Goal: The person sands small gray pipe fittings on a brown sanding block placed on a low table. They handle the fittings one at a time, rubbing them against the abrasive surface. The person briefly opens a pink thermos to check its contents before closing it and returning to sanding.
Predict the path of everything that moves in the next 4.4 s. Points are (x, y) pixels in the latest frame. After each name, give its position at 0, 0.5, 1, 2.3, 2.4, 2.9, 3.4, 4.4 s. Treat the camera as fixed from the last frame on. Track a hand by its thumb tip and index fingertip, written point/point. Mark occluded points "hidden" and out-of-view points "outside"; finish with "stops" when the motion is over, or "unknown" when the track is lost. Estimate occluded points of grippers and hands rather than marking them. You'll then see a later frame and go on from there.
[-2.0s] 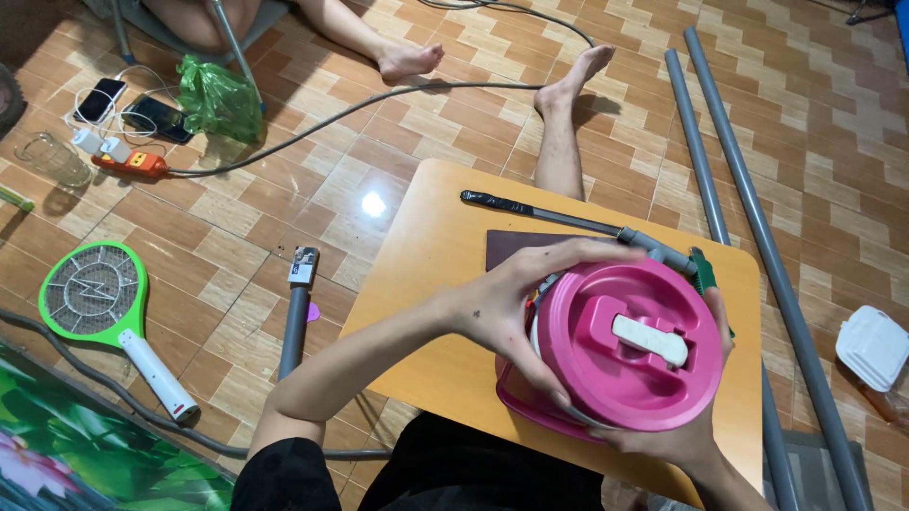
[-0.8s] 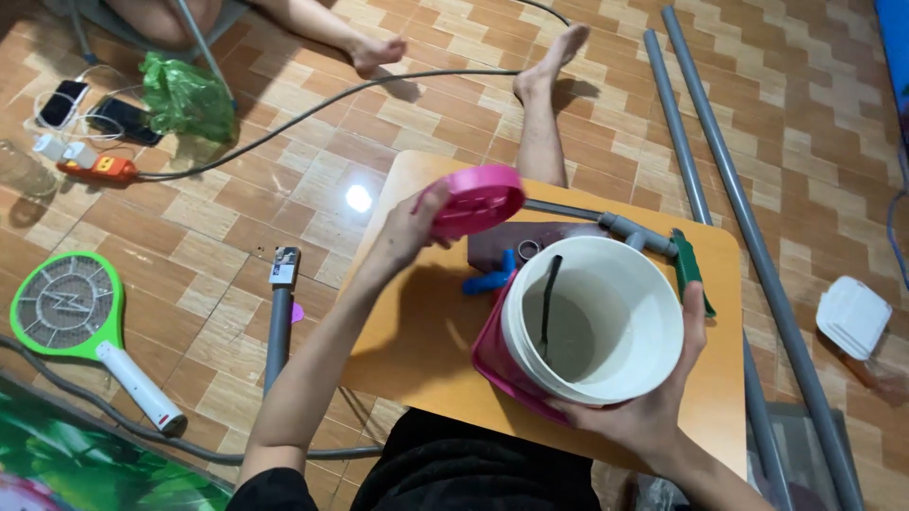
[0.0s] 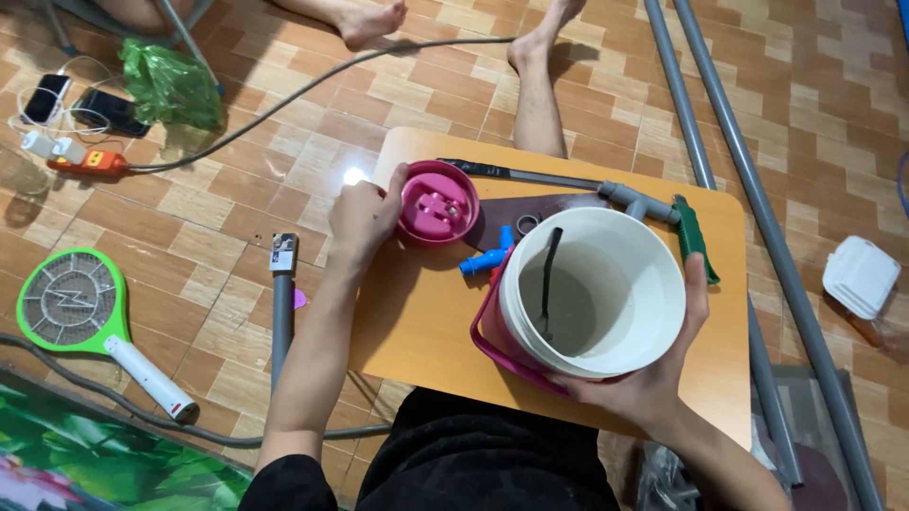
pink thermos jug with white rim: (579, 301) (579, 333) (601, 343) (589, 333) (577, 339) (565, 368) stops
round pink thermos lid: (435, 203) (452, 202) (452, 202) (452, 202) (452, 202) (452, 202) (452, 202) (453, 189)
black straw: (547, 278) (540, 296) hidden (581, 362) (579, 385) (560, 407) (561, 409) (556, 436)
left hand: (399, 167)/(392, 221) (449, 198)/(454, 204) (548, 337)/(531, 342) (580, 422)/(594, 341) (577, 445)/(579, 386) (544, 461)/(576, 465) (536, 466)/(574, 465) (466, 246)/(424, 180)
right hand: (555, 376)/(696, 264) (557, 393)/(691, 298) (554, 400)/(679, 318) (564, 419)/(691, 331) (571, 409)/(692, 331) (705, 376)/(611, 320) (713, 391)/(617, 332) (725, 413)/(620, 342)

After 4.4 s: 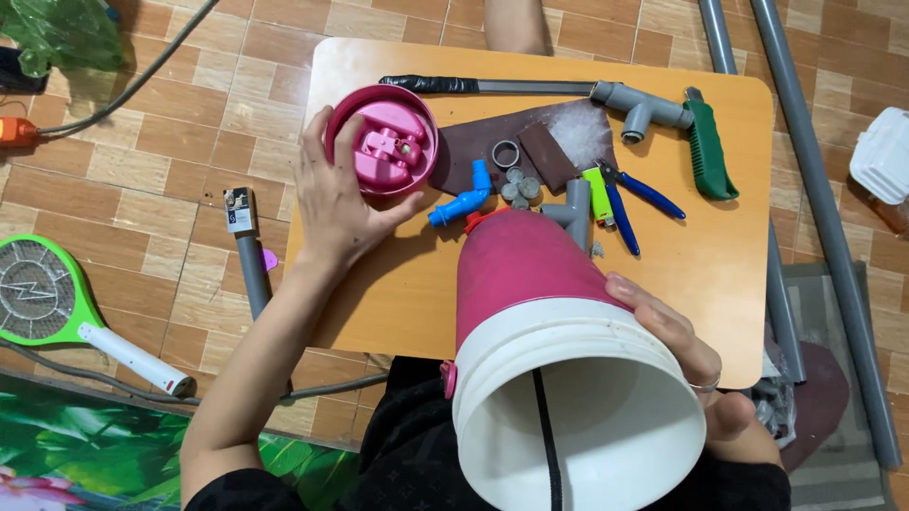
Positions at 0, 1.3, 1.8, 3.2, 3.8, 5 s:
pink thermos jug with white rim: (557, 348) (552, 347) (553, 349) (549, 369) (573, 332) (524, 298)
round pink thermos lid: (382, 141) (373, 138) (376, 142) (382, 143) (347, 144) (644, 293)
black straw: (548, 437) (549, 449) (553, 451) (557, 475) (550, 359) hidden
left hand: (430, 195)/(361, 117) (419, 178)/(331, 104) (423, 180)/(336, 111) (421, 184)/(335, 113) (414, 181)/(232, 108) (478, 222)/outside
right hand: (758, 410)/(622, 311) (673, 404)/(631, 336) (692, 413)/(630, 344) (704, 441)/(619, 356) (680, 391)/(669, 260) (573, 341)/(740, 156)

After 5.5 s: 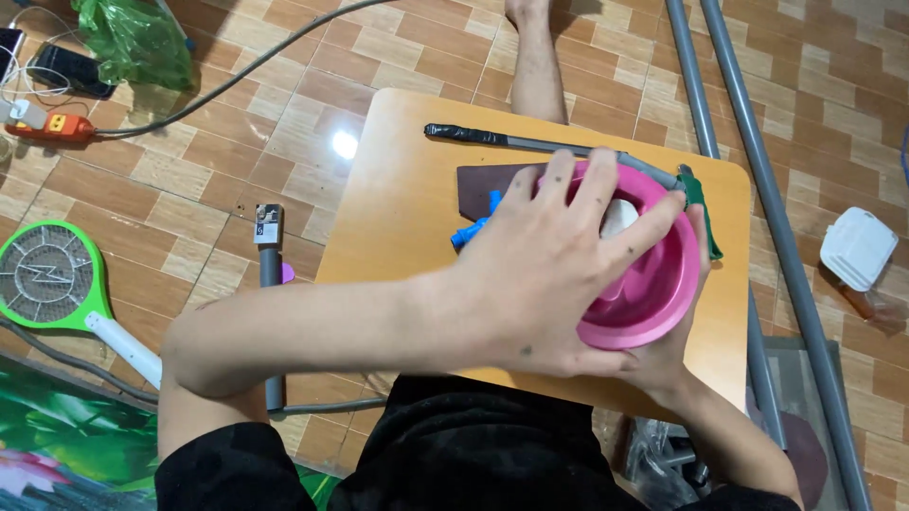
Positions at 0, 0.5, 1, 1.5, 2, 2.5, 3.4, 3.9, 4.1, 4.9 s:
pink thermos jug with white rim: (611, 319) (507, 334) (525, 343) (504, 315) (105, 229) (156, 246) (190, 247) stops
round pink thermos lid: (631, 255) (585, 289) (588, 276) (534, 281) outside (86, 217) (130, 233) stops
blue plastic tap with red handle: (474, 227) (474, 227) (474, 227) (474, 227) (474, 227) (474, 227) (474, 227) (519, 230) (526, 227) (458, 236)
left hand: (631, 350)/(671, 184) (509, 352)/(650, 219) (599, 370)/(631, 197) (565, 364)/(574, 161) (108, 187)/outside (136, 202)/(18, 196) (234, 141)/(188, 119) (551, 254)/(550, 201) (539, 239)/(547, 195) (557, 260)/(567, 204)
right hand: (561, 357)/(679, 211) (581, 371)/(668, 201) (563, 366)/(669, 201) (560, 373)/(656, 211) (577, 317)/(558, 275) (427, 428)/(414, 422) (563, 483)/(564, 438) (624, 255)/(613, 235) (600, 261)/(593, 251) (588, 269)/(589, 266)

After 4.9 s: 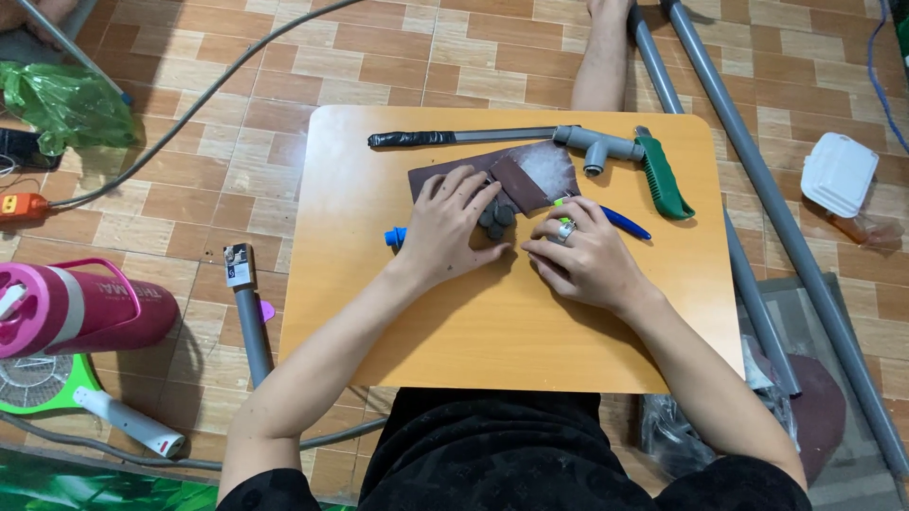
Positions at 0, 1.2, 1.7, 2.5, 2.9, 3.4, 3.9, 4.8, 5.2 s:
left hand: (502, 243)/(499, 184) (494, 224)/(497, 181) (489, 225)/(490, 178) (488, 221)/(472, 196) (487, 224)/(469, 182) (485, 221)/(466, 178) (483, 222)/(467, 181) (482, 216)/(488, 174) (481, 215)/(486, 165)

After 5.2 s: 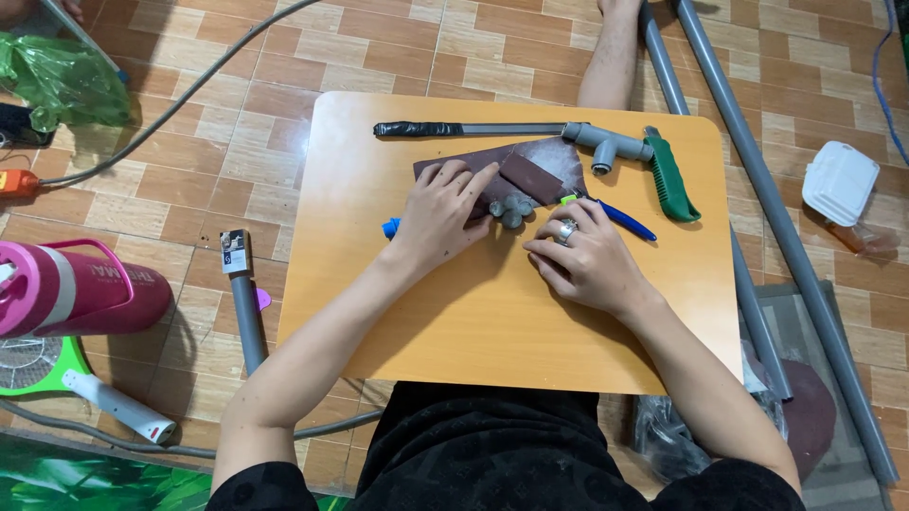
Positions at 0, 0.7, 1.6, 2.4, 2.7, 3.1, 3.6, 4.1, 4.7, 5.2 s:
blue plastic tap with red handle: (392, 227) (394, 229) (402, 223) (410, 225) stops
bunch of small gray plastic discs: (510, 210) (506, 209) (515, 212) hidden hidden hidden hidden hidden (526, 253) (532, 247)
left hand: (489, 214)/(496, 163) (477, 215)/(492, 174) (503, 216)/(510, 195) (515, 243)/(528, 238) (520, 248)/(532, 234) (522, 249)/(537, 234) (515, 251)/(527, 235) (497, 254)/(510, 237) (518, 256)/(525, 236) (510, 252)/(525, 234)
right hand: (534, 254)/(531, 247) (530, 254)/(529, 247) (528, 250)/(526, 241) (524, 248)/(528, 212) (530, 245)/(530, 213) (534, 247)/(534, 215) (533, 250)/(535, 219) (514, 256)/(523, 244) (529, 251)/(532, 240) (543, 252)/(546, 241)

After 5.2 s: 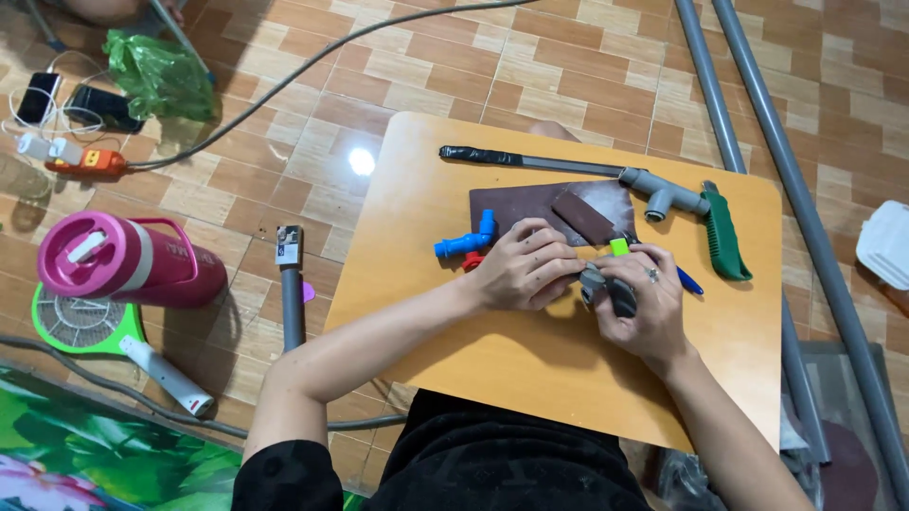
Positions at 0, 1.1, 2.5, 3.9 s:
left hand: (568, 278)/(584, 263) (568, 268)/(581, 252) (570, 277)/(576, 265) (572, 284)/(574, 281)
right hand: (597, 281)/(603, 271) (590, 272)/(600, 270) (606, 282)/(615, 275) (747, 265)/(755, 245)

